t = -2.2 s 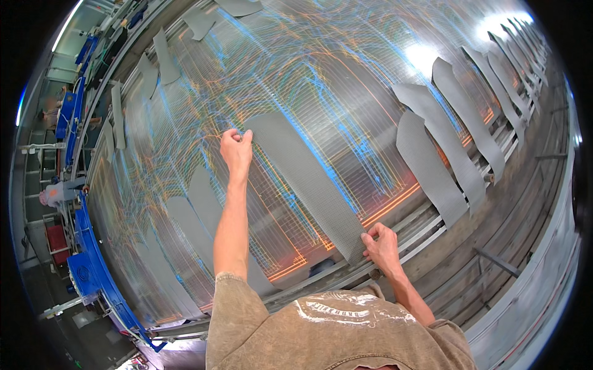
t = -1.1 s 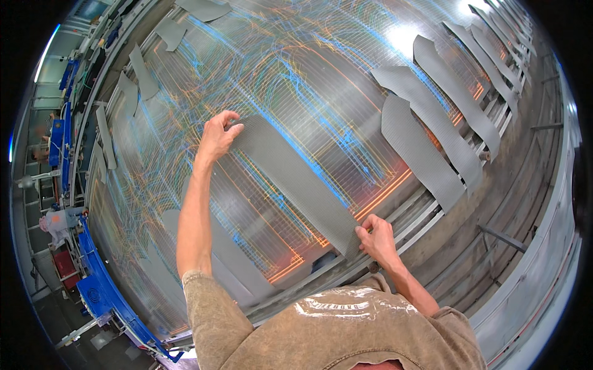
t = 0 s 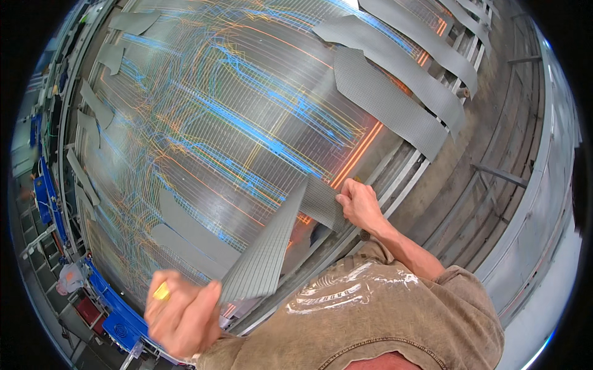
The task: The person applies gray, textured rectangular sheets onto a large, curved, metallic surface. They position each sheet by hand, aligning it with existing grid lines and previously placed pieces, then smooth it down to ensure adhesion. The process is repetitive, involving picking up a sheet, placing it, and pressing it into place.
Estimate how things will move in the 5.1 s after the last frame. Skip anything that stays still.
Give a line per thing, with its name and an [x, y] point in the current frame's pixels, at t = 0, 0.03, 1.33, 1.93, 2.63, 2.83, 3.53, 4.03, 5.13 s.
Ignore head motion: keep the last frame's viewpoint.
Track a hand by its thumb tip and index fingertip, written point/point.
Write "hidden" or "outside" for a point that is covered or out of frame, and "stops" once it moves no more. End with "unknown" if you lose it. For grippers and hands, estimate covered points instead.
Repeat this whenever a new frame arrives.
gray textured sheet: [276, 231] [275, 248] [269, 165] [264, 164] stops
left hand: [217, 293]/[216, 287] [212, 312]/[209, 305] [196, 120]/[194, 120] [193, 120]/[190, 122] stops

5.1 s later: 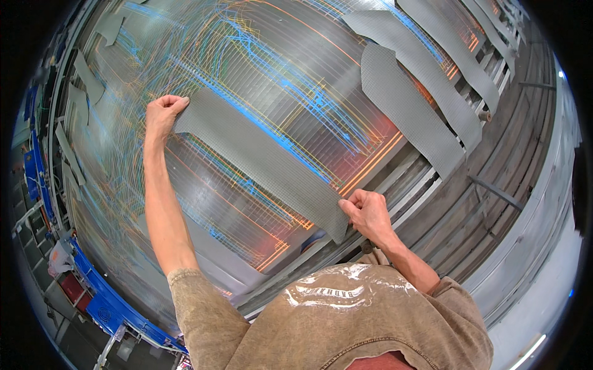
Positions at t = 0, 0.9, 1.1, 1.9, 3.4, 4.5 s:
left hand: [187, 99]/[183, 102] [192, 99]/[189, 102] [193, 99]/[188, 103] [222, 108]/[204, 88] [288, 174]/[284, 142] [215, 119]/[182, 108]

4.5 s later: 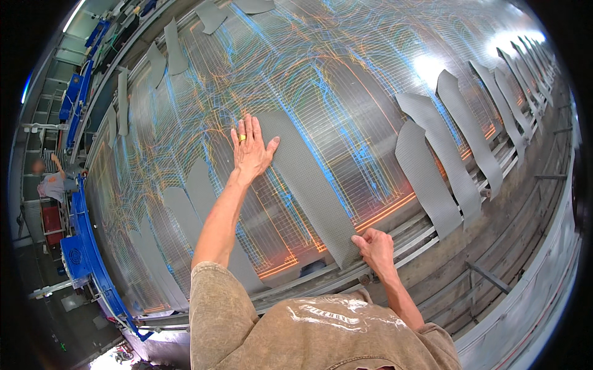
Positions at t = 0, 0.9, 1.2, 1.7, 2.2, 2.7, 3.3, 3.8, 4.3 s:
left hand: [276, 139]/[253, 118] [289, 137]/[283, 115] [319, 167]/[311, 137] [318, 202]/[309, 169] [313, 199]/[305, 164] [329, 208]/[319, 174] [339, 233]/[345, 206] [332, 240]/[336, 207] [387, 242]/[375, 231]
right hand: [354, 239]/[365, 245] [354, 240]/[363, 246] [377, 258]/[384, 241] outside/[480, 337] [474, 358]/[465, 330] unknown

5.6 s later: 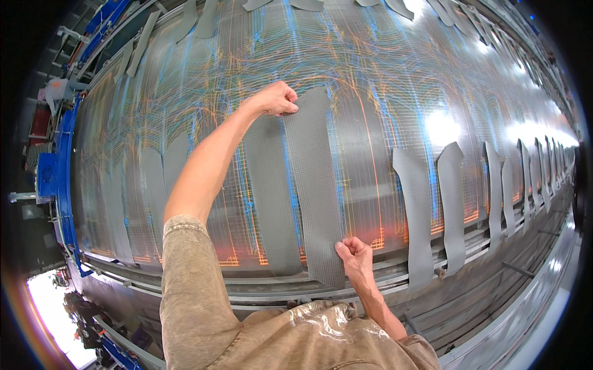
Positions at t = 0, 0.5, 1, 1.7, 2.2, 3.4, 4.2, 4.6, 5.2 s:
left hand: [294, 112]/[289, 110] [295, 116]/[292, 114] [296, 117]/[292, 114] [295, 117]/[293, 112] [295, 116]/[291, 113] [292, 114]/[288, 113] [291, 116]/[288, 115] [291, 117]/[287, 114] [307, 172]/[304, 139]
right hand: [338, 244]/[338, 246] [334, 251]/[337, 254] [334, 251]/[338, 254] [333, 251]/[339, 257] stops

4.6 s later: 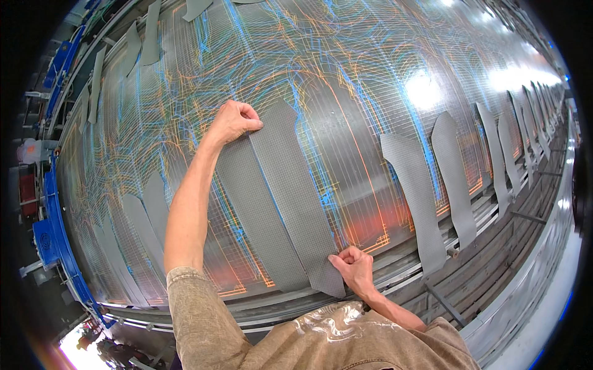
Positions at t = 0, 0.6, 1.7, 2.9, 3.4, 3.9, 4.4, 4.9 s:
left hand: [259, 126]/[254, 124] [290, 184]/[277, 149] [313, 168]/[292, 131] [313, 144]/[292, 115] [312, 142]/[291, 112] [325, 174]/[305, 142] [341, 265]/[332, 235] [324, 258]/[331, 237]
right hand: [332, 257]/[339, 260] [333, 256]/[341, 260] [337, 257]/[344, 261] [336, 257]/[343, 262] [336, 255]/[343, 260] [335, 264]/[343, 262] [339, 268]/[347, 265] [342, 274]/[348, 269]

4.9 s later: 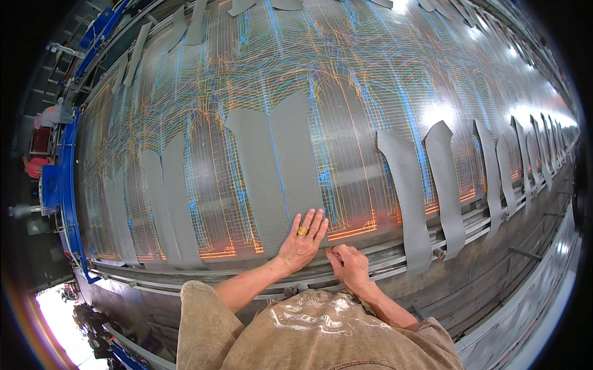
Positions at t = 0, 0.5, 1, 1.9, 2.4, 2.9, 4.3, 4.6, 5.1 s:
gray textured sheet: [410, 198] [410, 198] [410, 198] [410, 198] [410, 198] [410, 198] [410, 198] [409, 209] [424, 216]
left hand: [314, 241]/[324, 220] [316, 246]/[325, 226] [318, 246]/[327, 225] [308, 232]/[283, 207] [309, 233]/[283, 209] [313, 231]/[276, 206] [400, 233]/[390, 227] [415, 231]/[411, 226] [394, 201]/[397, 203]
right hand: [329, 257]/[335, 253] [295, 180]/[296, 146] [291, 129]/[298, 100] [279, 168]/[286, 135] [236, 144]/[230, 121] [270, 198]/[258, 173] [419, 270]/[423, 257] [423, 270]/[420, 262] [459, 276]/[462, 274]

